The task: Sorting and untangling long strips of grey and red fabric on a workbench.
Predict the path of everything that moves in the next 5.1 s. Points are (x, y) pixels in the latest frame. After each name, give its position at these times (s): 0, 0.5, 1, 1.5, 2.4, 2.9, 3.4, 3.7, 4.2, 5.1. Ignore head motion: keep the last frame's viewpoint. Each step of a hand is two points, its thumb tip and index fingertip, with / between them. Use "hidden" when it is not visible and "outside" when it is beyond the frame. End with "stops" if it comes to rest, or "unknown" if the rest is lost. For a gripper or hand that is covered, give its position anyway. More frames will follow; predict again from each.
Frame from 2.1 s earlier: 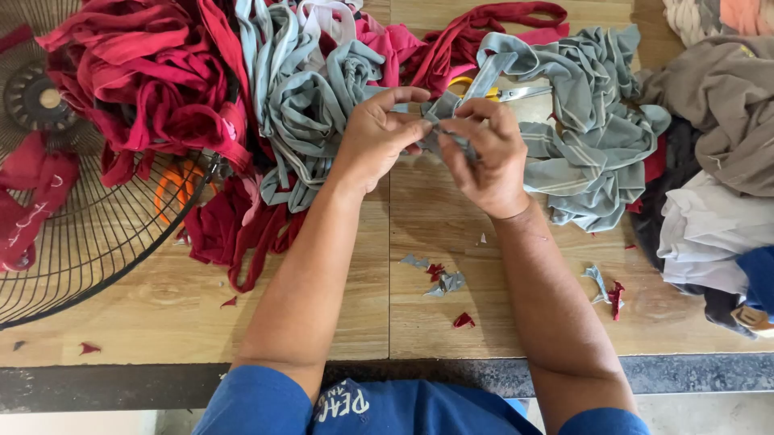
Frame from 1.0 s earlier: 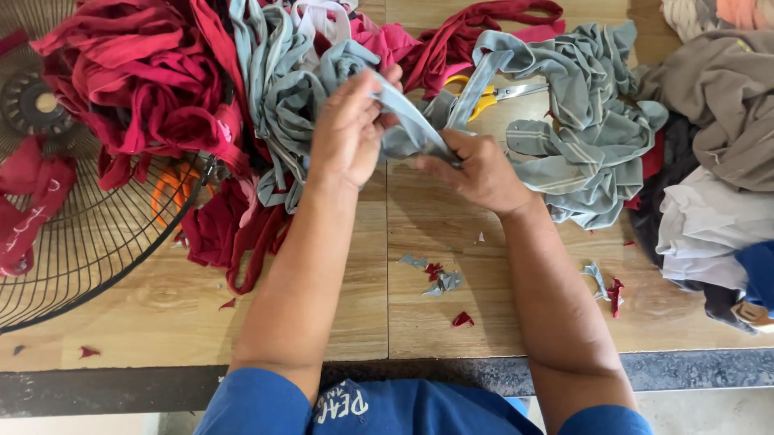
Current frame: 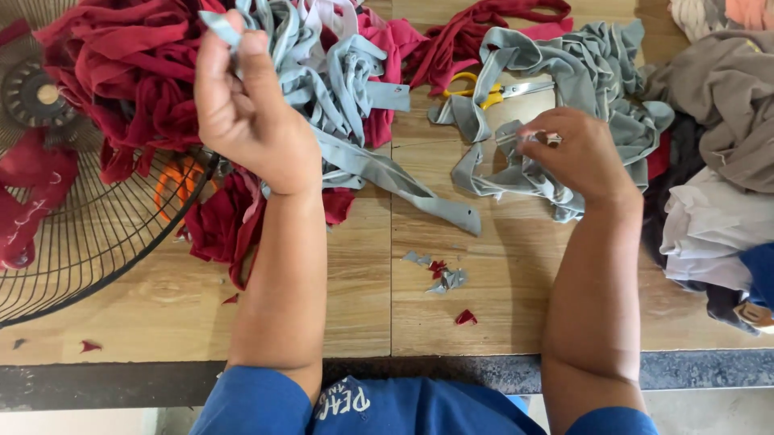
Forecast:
long grey fabric strip: (375, 169) (492, 129) (422, 126) (428, 122) (432, 122) (434, 132) (426, 122) (430, 121) (431, 129) (440, 119)
left hand: (254, 47)/(227, 23) (479, 139)/(468, 112) (406, 83)/(396, 78) (422, 117)/(418, 103) (431, 119)/(426, 105) (426, 121)/(423, 105) (434, 133)/(425, 102) (437, 135)/(428, 101) (423, 122)/(420, 104) (447, 127)/(438, 98)
right hand: (519, 147)/(520, 129) (519, 129)/(511, 111) (465, 78)/(465, 71) (444, 110)/(447, 91) (438, 132)/(440, 119) (457, 128)/(439, 131) (434, 133)/(433, 124) (444, 128)/(437, 124) (443, 136)/(435, 129) (448, 128)/(444, 128)

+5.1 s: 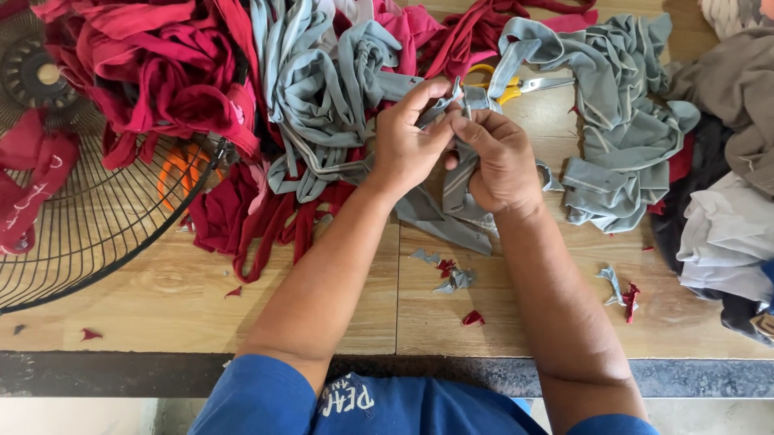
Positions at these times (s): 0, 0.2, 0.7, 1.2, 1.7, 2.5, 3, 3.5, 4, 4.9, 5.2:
long grey fabric strip: (455, 111) (452, 106) (458, 114) (458, 120) (463, 124) (453, 126) (470, 130) (467, 118) (453, 134) (456, 132) (461, 131)
left hand: (461, 121)/(454, 89) (456, 118)/(454, 89) (456, 111)/(460, 101) (458, 135)/(466, 109) (465, 127)/(466, 110) (453, 114)/(456, 104) (467, 122)/(473, 116) (457, 113)/(463, 107) (453, 117)/(456, 118) (452, 98)/(455, 104) (456, 102)/(458, 106)
right hand: (463, 122)/(458, 121) (466, 118)/(466, 119) (468, 118)/(465, 120) (464, 124)/(462, 112) (475, 117)/(470, 114) (462, 123)/(462, 121) (479, 120)/(477, 116) (472, 124)/(473, 118) (459, 130)/(463, 122) (464, 132)/(469, 125) (468, 125)/(466, 125)

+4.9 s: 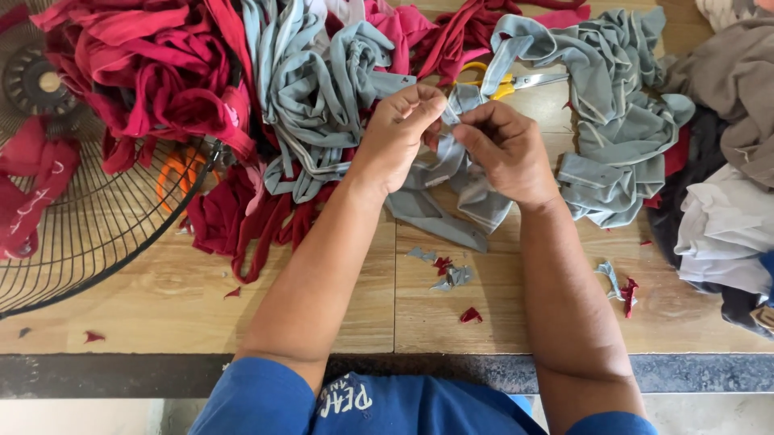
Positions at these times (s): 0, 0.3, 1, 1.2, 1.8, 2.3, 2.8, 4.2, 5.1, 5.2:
long grey fabric strip: (450, 133) (454, 132) (459, 134) (457, 129) (466, 136) (437, 112) (457, 107) (485, 110) (467, 127) (461, 127)
left hand: (444, 100)/(447, 106) (448, 104)/(451, 108) (459, 115)/(463, 115) (456, 108)/(463, 105) (464, 108)/(463, 121) (380, 70)/(392, 71) (331, 51)/(342, 55) (375, 75)/(364, 74) (436, 106)/(435, 109) (449, 96)/(448, 98)
right hand: (457, 133)/(462, 126) (462, 126)/(459, 126) (474, 113)/(470, 113) (469, 117)/(463, 117) (484, 109)/(482, 103) (479, 141)/(468, 118) (556, 133)/(549, 137) (640, 78)/(630, 121) (545, 89)/(557, 78) (505, 95)/(504, 94)

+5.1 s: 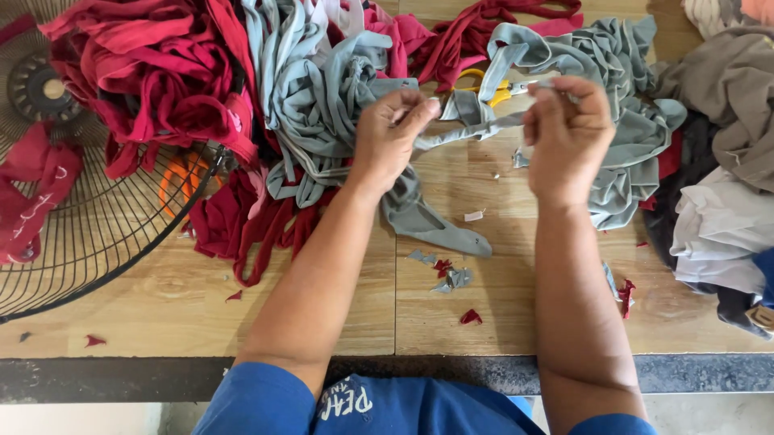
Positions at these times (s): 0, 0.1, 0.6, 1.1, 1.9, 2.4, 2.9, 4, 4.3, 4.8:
long grey fabric strip: (466, 132) (460, 131) (455, 122) (463, 127) (471, 128) (468, 132) (464, 112) (493, 83) (464, 89) (480, 132)
left hand: (435, 111)/(434, 114) (447, 101)/(447, 103) (447, 107)/(450, 105) (465, 127)/(466, 116) (463, 125)/(469, 123) (462, 122)/(466, 119) (317, 60)/(318, 57) (390, 94)/(399, 88) (357, 78)/(360, 73) (468, 136)/(467, 127)
right hand: (542, 95)/(553, 84) (502, 100)/(501, 99) (471, 120)/(468, 112) (465, 134)/(473, 127) (487, 129)/(485, 117) (475, 136)/(472, 129) (582, 118)/(583, 102) (597, 94)/(608, 87) (557, 110)/(562, 97) (494, 130)/(490, 128)

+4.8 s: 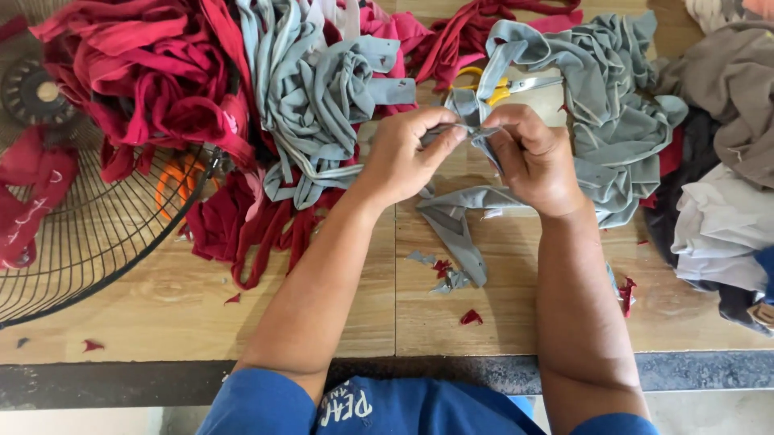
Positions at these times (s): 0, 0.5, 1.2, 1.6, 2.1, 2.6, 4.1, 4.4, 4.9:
long grey fabric strip: (476, 132) (468, 122) (462, 115) (461, 113) (464, 118) (468, 125) (475, 155) (476, 132) (473, 133)
left hand: (465, 135)/(464, 126) (425, 100)/(433, 102) (440, 112)/(442, 105) (452, 112)/(450, 102) (450, 107)/(457, 111) (446, 111)/(448, 113) (464, 148)/(466, 138) (445, 135)/(443, 125) (419, 134)/(423, 123)
right hand: (491, 129)/(487, 127) (497, 124)/(486, 127) (471, 136)/(473, 128) (463, 125)/(475, 114) (487, 109)/(487, 107) (503, 114)/(493, 117) (490, 133)/(481, 140) (503, 98)/(506, 108) (509, 102)/(522, 136)

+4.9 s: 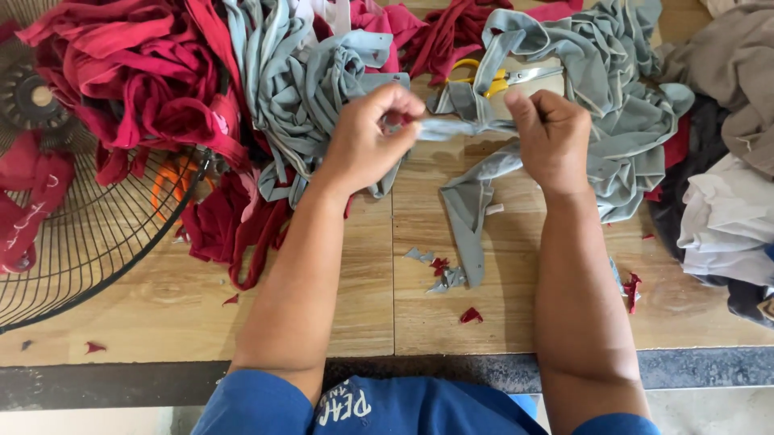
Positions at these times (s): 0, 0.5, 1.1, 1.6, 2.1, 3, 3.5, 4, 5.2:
long grey fabric strip: (472, 127) (461, 138) (518, 133) (510, 117) (423, 182) (519, 120) (443, 185) (472, 117) (422, 178)
left hand: (416, 129)/(420, 119) (448, 123)/(460, 135) (453, 179)/(423, 204) (431, 142)/(416, 170) (423, 131)/(431, 155) (458, 176)/(452, 186) (430, 145)/(400, 85) (457, 154)/(457, 173) (414, 9)/(417, 45)
right hand: (509, 94)/(523, 129) (467, 110)/(483, 148) (589, 39)/(602, 86) (600, 37)/(621, 85) (411, 104)/(449, 130) (633, 0)/outside (421, 114)/(406, 61) (514, 30)/(497, 6) (413, 107)/(407, 139)

